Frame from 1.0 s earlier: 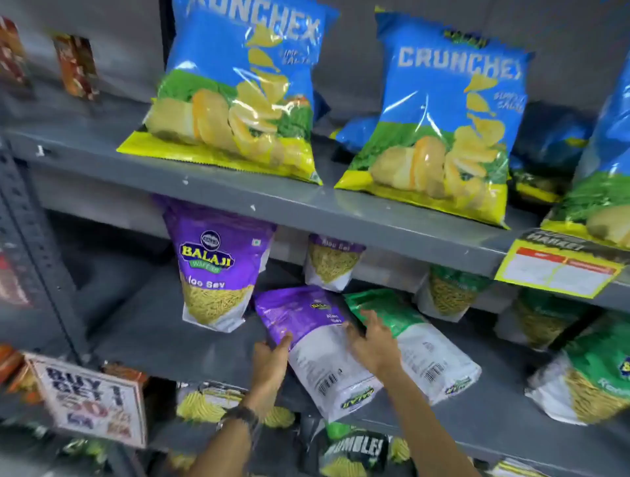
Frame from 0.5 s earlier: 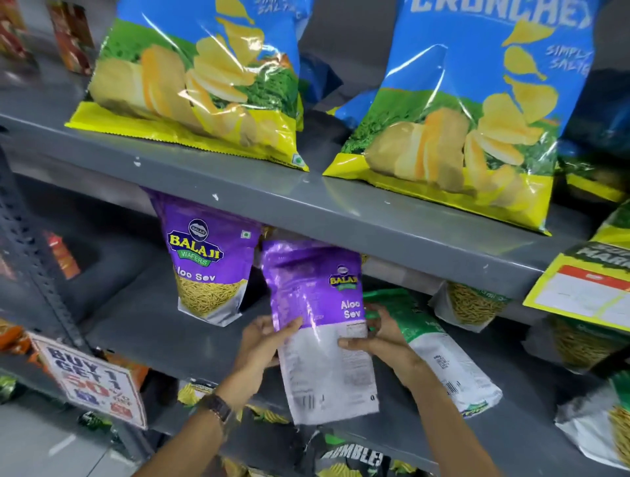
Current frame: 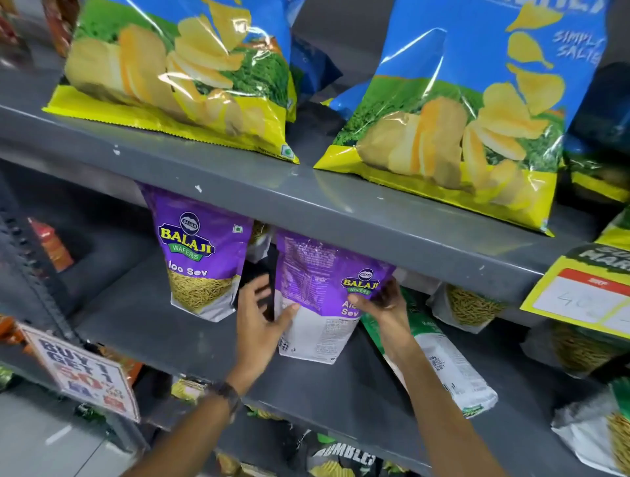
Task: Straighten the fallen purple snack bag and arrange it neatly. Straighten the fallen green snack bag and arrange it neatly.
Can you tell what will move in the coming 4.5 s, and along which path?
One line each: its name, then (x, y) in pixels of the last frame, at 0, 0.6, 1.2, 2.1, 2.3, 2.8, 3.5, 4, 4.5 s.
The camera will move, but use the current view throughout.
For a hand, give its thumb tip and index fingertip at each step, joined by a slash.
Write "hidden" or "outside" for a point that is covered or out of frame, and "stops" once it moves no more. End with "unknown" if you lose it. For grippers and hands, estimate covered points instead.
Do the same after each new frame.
green Ratlami Sev snack bag: (435, 356) (435, 356) (435, 356) (435, 356) (424, 357) (507, 368) (550, 374) (552, 380) (522, 366)
left hand: (300, 307)/(273, 280) (341, 338)/(313, 294) (298, 318)/(286, 284) (404, 368)/(392, 357) (413, 350)/(408, 352) (489, 357)/(457, 329) (533, 427)/(520, 392) (575, 447)/(498, 357) (490, 383)/(450, 323)
right hand: (345, 305)/(363, 277) (323, 325)/(334, 299) (335, 303)/(359, 285) (472, 336)/(478, 332) (447, 357)/(447, 366) (503, 406)/(519, 370) (558, 368)/(574, 348) (575, 424)/(574, 389) (540, 388)/(548, 355)

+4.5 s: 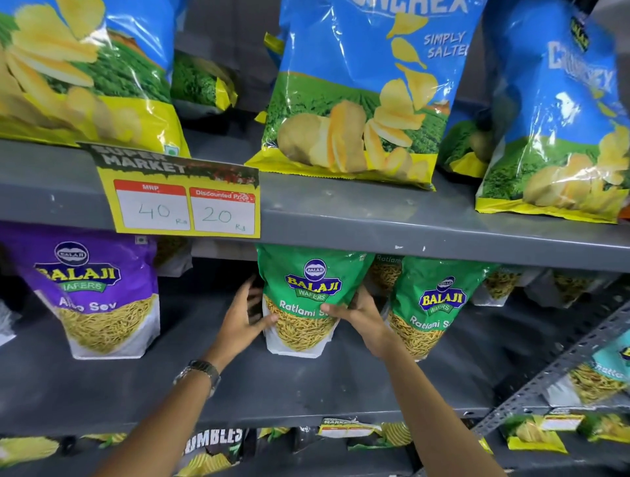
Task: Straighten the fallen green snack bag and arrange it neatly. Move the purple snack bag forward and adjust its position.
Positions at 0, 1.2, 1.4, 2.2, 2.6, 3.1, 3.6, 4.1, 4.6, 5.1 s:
purple Aloo Sev snack bag: (91, 290) (91, 290) (91, 290) (91, 290) (91, 290) (91, 290) (91, 290) (80, 290) (61, 330) (25, 319)
green Ratlami Sev snack bag: (307, 298) (303, 299) (303, 299) (305, 296) (316, 307) (327, 329) (327, 346) stops
green Ratlami Sev snack bag: (433, 307) (434, 317) (447, 330) (449, 346) stops
left hand: (286, 322)/(258, 280) (417, 331)/(402, 312) (422, 345)/(408, 324) (281, 306)/(264, 295) (286, 324)/(278, 316) (285, 355)/(275, 339) (57, 326)/(46, 317) (20, 303)/(42, 304) outside/(23, 351) outside
right hand: (322, 312)/(333, 283) (465, 320)/(459, 319) (478, 337)/(470, 337) (337, 303)/(352, 291) (344, 318)/(342, 319) (354, 340)/(353, 354) (155, 337)/(179, 316) (127, 295)/(122, 299) (121, 336)/(117, 340) outside

